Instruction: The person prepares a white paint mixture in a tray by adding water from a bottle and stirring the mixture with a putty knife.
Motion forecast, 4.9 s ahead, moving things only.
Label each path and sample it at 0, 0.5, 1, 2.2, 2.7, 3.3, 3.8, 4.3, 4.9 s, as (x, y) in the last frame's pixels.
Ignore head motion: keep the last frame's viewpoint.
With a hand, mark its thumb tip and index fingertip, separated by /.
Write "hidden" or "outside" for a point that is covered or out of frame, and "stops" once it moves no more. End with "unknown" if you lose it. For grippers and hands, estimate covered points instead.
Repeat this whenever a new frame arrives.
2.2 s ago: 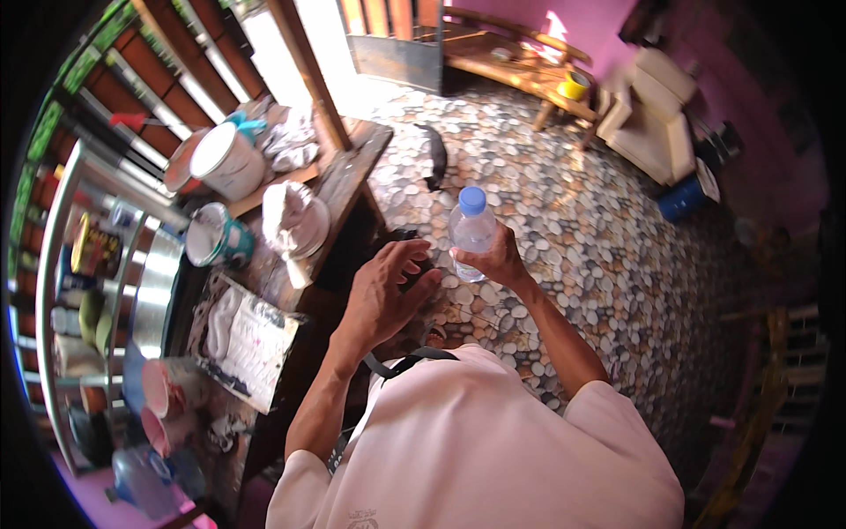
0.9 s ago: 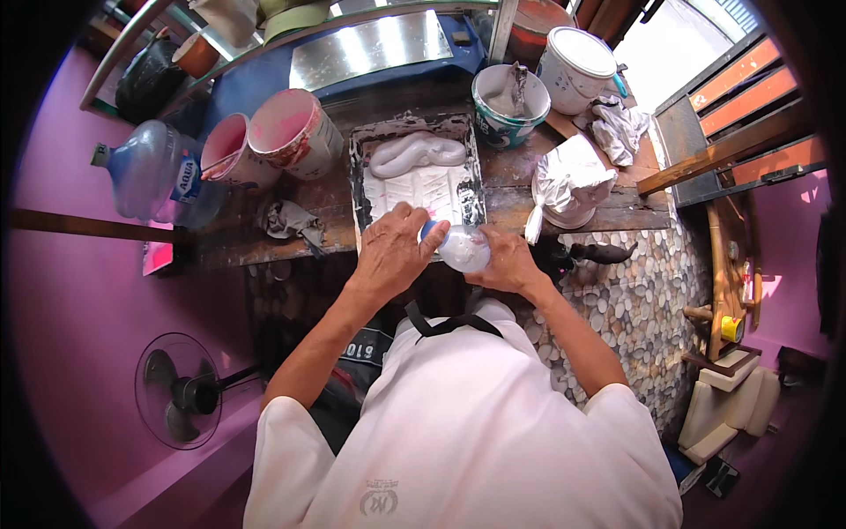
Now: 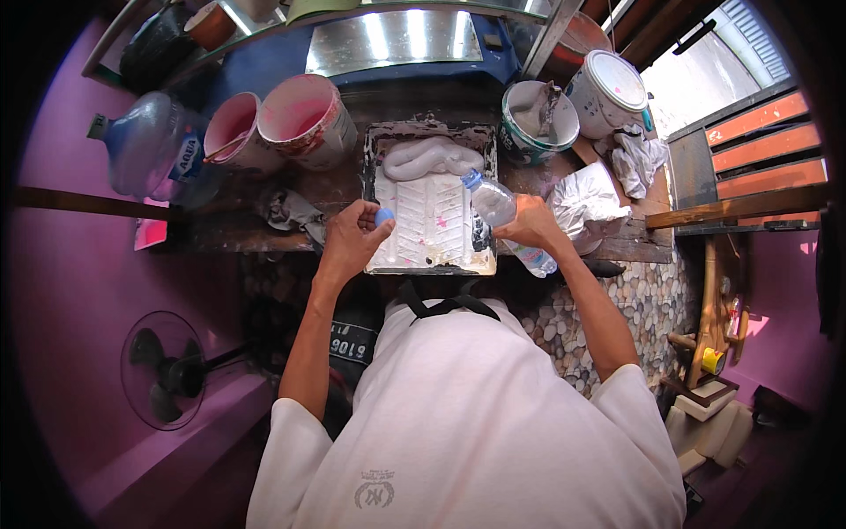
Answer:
clear plastic water bottle: (506, 220) (505, 194) (496, 184) (502, 185) (453, 213) (465, 232) (497, 253) (554, 192) (551, 186)
blue bottle cap: (385, 218) (339, 265) (342, 260) (344, 247) (403, 182) (437, 211) (485, 222) (579, 178) (574, 174)
left hand: (389, 223)/(378, 215) (348, 268)/(339, 262) (351, 264)/(342, 257) (353, 251)/(349, 253) (411, 193)/(408, 188) (437, 223)/(428, 218) (483, 241)/(481, 219) (410, 287)/(404, 299) (410, 274)/(414, 270)
right hand: (497, 231)/(510, 208) (497, 205)/(521, 192) (490, 195)/(513, 183) (491, 193)/(513, 181) (456, 235)/(466, 203) (469, 257)/(479, 223) (499, 281)/(486, 248) (534, 197)/(553, 184) (582, 192)/(598, 181)

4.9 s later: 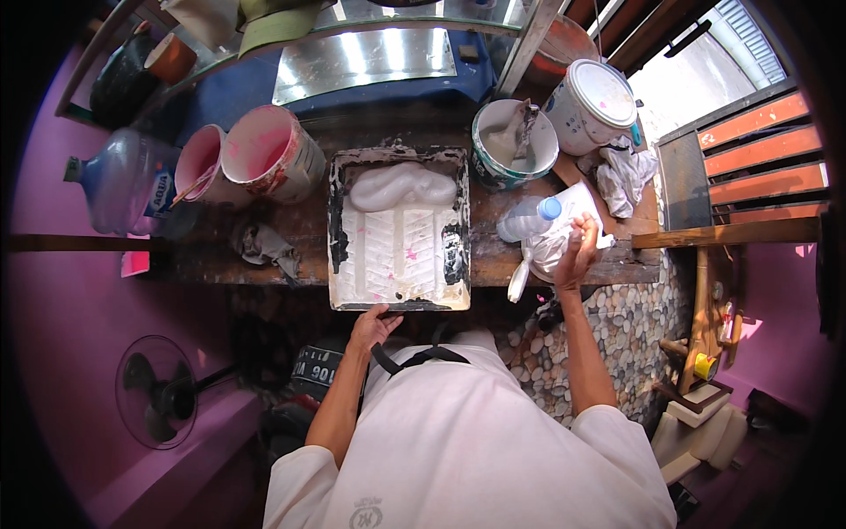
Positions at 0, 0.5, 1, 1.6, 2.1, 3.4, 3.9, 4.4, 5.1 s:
putty knife with dark handle: (525, 128) (528, 133) (545, 135) (576, 152) (576, 152) (419, 183) (442, 171) (423, 175) (375, 186)
right hand: (562, 226)/(582, 210) (529, 124)/(545, 132) (555, 126)/(560, 123) (602, 153)/(604, 148) (605, 169)/(607, 156) (418, 180)/(430, 178) (437, 170)/(449, 169) (421, 173)/(434, 170) (371, 190)/(377, 185)

